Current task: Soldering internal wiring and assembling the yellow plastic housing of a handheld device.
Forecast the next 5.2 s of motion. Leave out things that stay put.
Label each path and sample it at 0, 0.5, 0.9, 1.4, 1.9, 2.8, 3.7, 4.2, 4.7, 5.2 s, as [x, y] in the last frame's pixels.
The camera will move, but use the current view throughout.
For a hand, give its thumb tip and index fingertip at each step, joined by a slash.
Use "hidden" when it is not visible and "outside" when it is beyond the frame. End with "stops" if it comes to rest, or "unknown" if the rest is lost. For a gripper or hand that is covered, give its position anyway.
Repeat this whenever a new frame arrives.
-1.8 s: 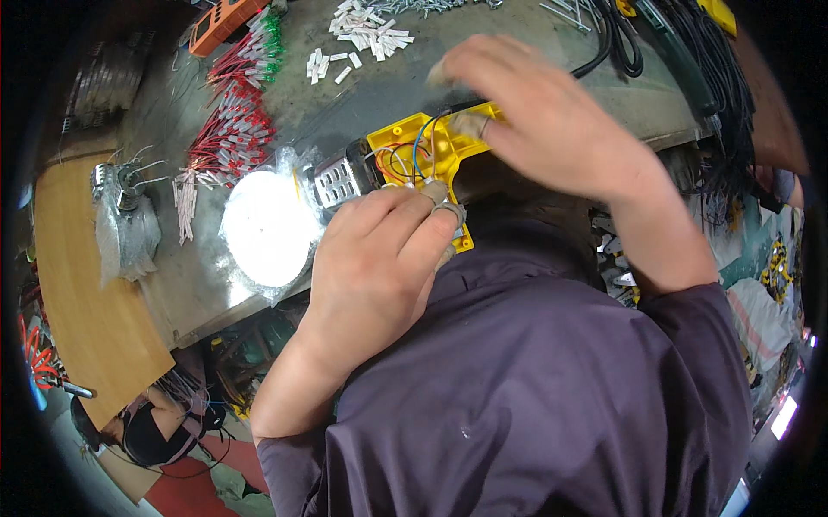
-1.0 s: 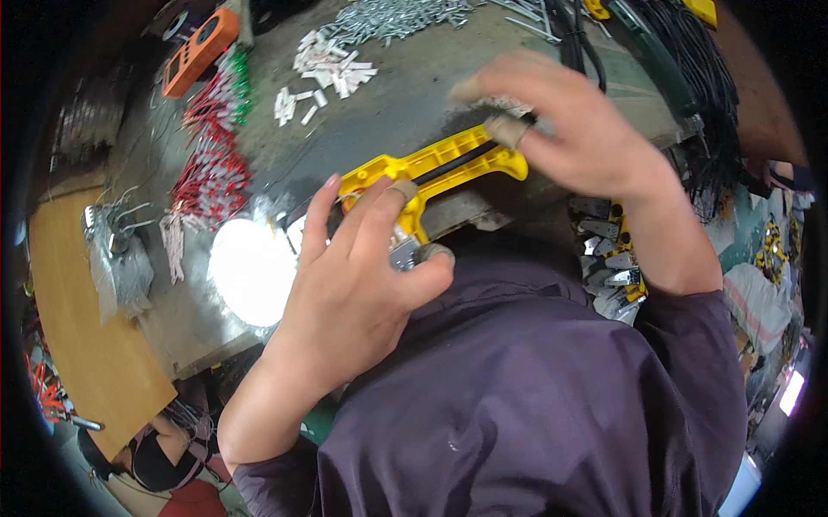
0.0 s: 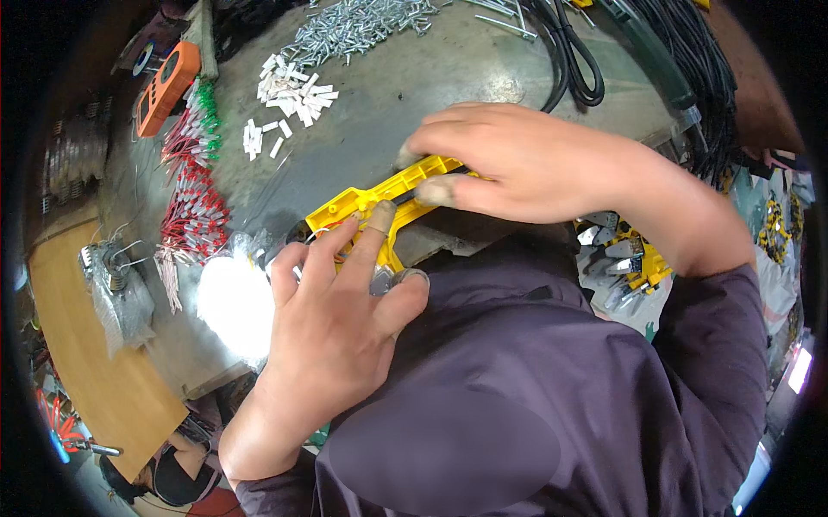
yellow pipe welder with round heating plate: [334, 220] [334, 235] [332, 242] [320, 248] [318, 244] [321, 241] [329, 240] [337, 241] [311, 242] [326, 237]
black power cord: [564, 80] [545, 33] [523, 20] [547, 65] stops
yellow plastic housing cover: hidden hidden hidden hidden hidden hidden outside [555, 78] [373, 213] [369, 218]
left hand: [379, 313]/[410, 290] [387, 317]/[405, 296] [383, 321]/[394, 295] [383, 321]/[386, 303] [386, 321]/[389, 297] [368, 317]/[379, 293] [390, 319]/[385, 296] [384, 319]/[381, 302] [379, 327]/[327, 272] [382, 303]/[395, 258]
right hand: [442, 183]/[422, 155] [407, 190]/[411, 166] [388, 205]/[408, 179] [368, 252]/[334, 243] [382, 258]/[336, 260] [371, 204]/[330, 196] outside [455, 115]/[434, 64] [442, 194]/[382, 159] [424, 197]/[382, 163]

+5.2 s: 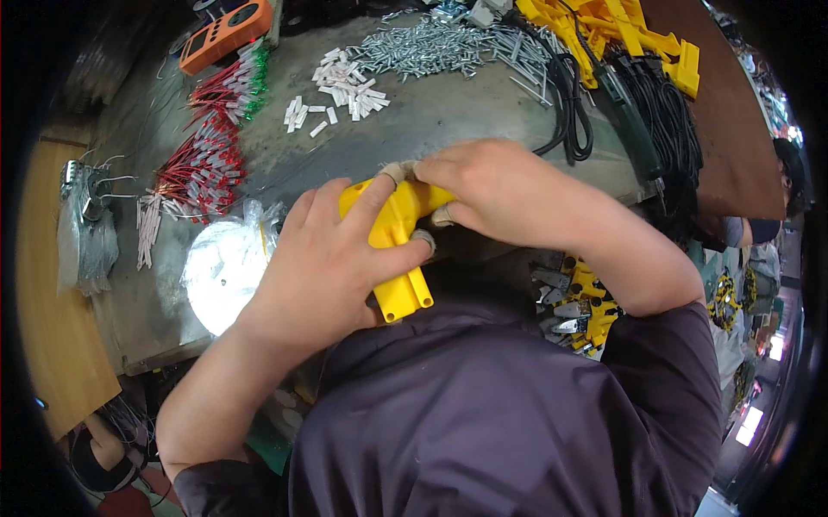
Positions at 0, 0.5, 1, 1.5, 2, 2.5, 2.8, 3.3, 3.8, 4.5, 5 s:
long silver screw: hidden [442, 133] [467, 132] [498, 132] [422, 218] [411, 217] stops
left hand: [381, 297]/[411, 253] [386, 309]/[410, 245] stops
right hand: [446, 208]/[419, 170] [491, 143]/[468, 119] [418, 147]/[397, 123] [493, 153]/[477, 125] [457, 243]/[447, 215] [483, 81]/[467, 51] [475, 80]/[464, 54] [468, 81]/[457, 60] [453, 71]/[433, 49] [484, 64]/[473, 33] [476, 67]/[455, 29]

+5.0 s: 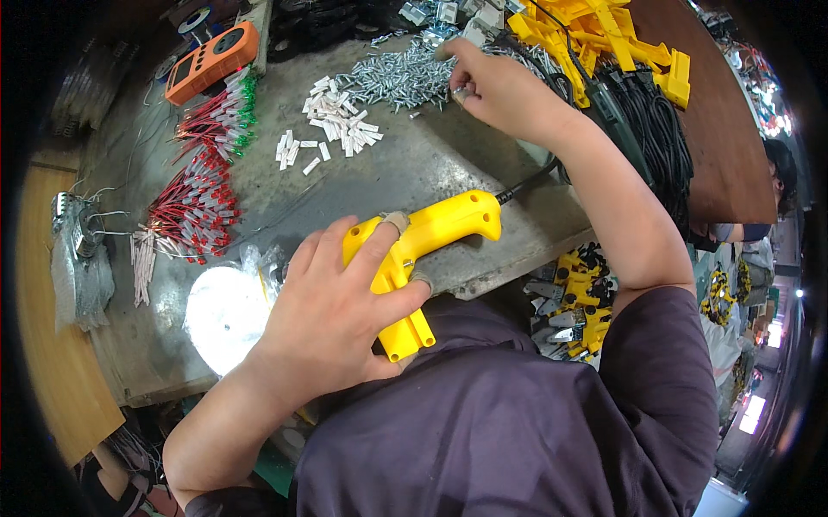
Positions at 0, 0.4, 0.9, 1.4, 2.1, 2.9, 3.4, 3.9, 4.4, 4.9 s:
right hand: [465, 94]/[442, 55] [451, 98]/[408, 83] [386, 208]/[368, 198] [457, 339]/[446, 335] [485, 193]/[467, 174] [440, 99]/[428, 72] [495, 218]/[490, 206] [487, 205]/[471, 176] [434, 252]/[422, 208] [604, 143]/[625, 121]

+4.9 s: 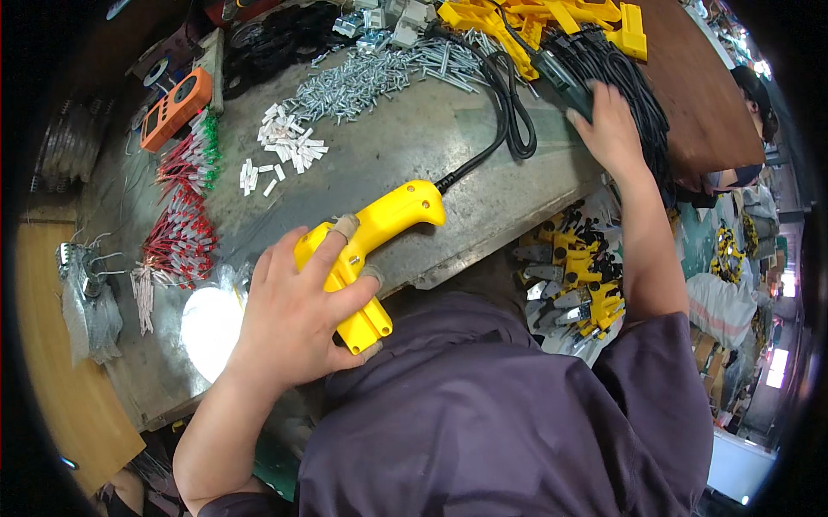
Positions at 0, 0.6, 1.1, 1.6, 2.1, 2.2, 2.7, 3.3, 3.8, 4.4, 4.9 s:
yellow pipe welder with round heating plate: [313, 265] [321, 250] [323, 251] [323, 249] [323, 250] [326, 249] [322, 219] [327, 211] [330, 209] [326, 214] [335, 251]
yellow plastic housing cover: [345, 253] [353, 236] [354, 235] [352, 235] [350, 233] [354, 234] [343, 207] [349, 205] [348, 203] [320, 210] [362, 233]
dark green electric screwdriver: [572, 93] [535, 73] [516, 82] [500, 53] [459, 55] [463, 55] [486, 194] [444, 262] [400, 334] [284, 371] [523, 142]
left hand: [358, 341]/[363, 283] [361, 324]/[371, 267] [369, 324]/[378, 266] [370, 324]/[378, 267] [370, 326]/[383, 266] [369, 325]/[384, 264] [378, 277]/[379, 222] [382, 277]/[385, 213] [380, 277]/[384, 212] [384, 274]/[378, 209] [387, 325]/[364, 245]
right hand: [557, 109]/[574, 82] [542, 91]/[488, 70] [511, 119]/[453, 83] [533, 70]/[450, 75] [497, 76]/[404, 57] [481, 79]/[395, 59] [530, 208]/[381, 108] [399, 314]/[369, 195] [361, 388]/[298, 251] [350, 437]/[258, 311] [573, 105]/[532, 99]

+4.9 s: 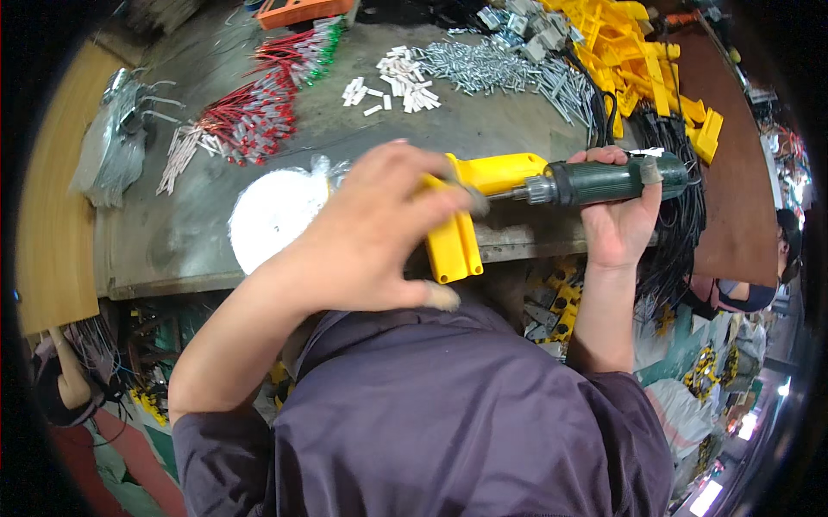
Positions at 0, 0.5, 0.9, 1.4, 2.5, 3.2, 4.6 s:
yellow pipe welder with round heating plate: [420, 191] [399, 194] stops
yellow plastic housing cover: [453, 187] [435, 193] [431, 193] [431, 198] [429, 197] [429, 193] [430, 188]
dark green electric screwdriver: [605, 181] [582, 184] [582, 172] [577, 144] [594, 165] [589, 171] [653, 131]
left hand: [431, 282]/[455, 197] [389, 237]/[375, 148] [388, 239]/[366, 146] [384, 244]/[368, 155] [387, 248]/[370, 155] [391, 237]/[376, 151] [334, 234]/[354, 184]
right hand: [654, 171]/[626, 152] [642, 177]/[606, 161] [640, 160]/[611, 144] [622, 131]/[597, 122] [646, 148]/[617, 139] [636, 154]/[610, 146] [758, 162]/[698, 90]

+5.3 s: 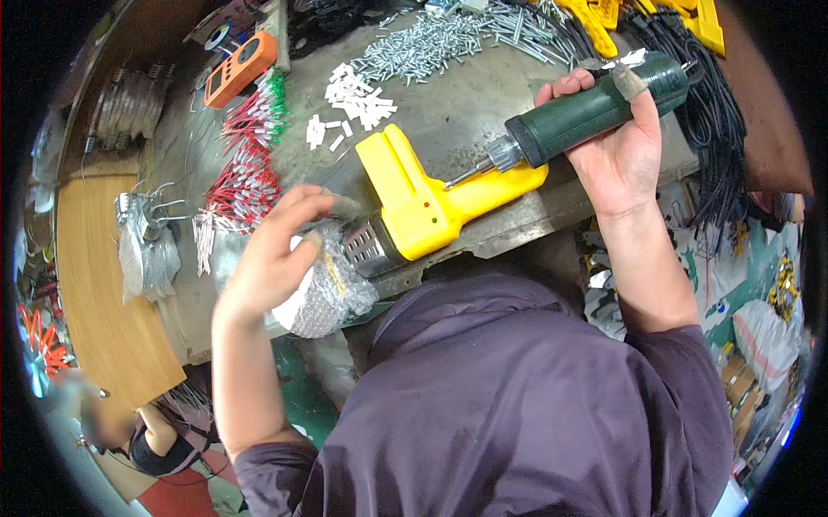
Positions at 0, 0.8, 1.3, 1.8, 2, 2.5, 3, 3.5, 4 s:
yellow pipe welder with round heating plate: [395, 233] [393, 233] [388, 233] [387, 232] [390, 226] [363, 224] [357, 226] [357, 226] [363, 221]
yellow plastic housing cover: [427, 235] [424, 242] [421, 242] [419, 241] [422, 236] [399, 228] [392, 226] stops
dark green electric screwdriver: [585, 114] [552, 106] [586, 142] [578, 151] [582, 144] [651, 67] [644, 110] stops
green sticker sheet: hidden hidden hidden hidden hidden [356, 324] [364, 323] [346, 324] [368, 339]
left hand: [329, 264]/[344, 210] [385, 276]/[364, 210] [376, 274]/[352, 206] [383, 273]/[353, 204] [386, 266]/[355, 197] [347, 256]/[312, 200] [372, 344]/[315, 316] [366, 332]/[307, 310] [353, 279]/[300, 240]
right hand: [632, 77]/[597, 71] [596, 64]/[565, 74] [647, 101]/[600, 102] [633, 113]/[597, 116] [634, 104]/[595, 107] [645, 73]/[656, 63] [417, 289]/[387, 275] [379, 324]/[349, 320] [409, 138]/[378, 96]

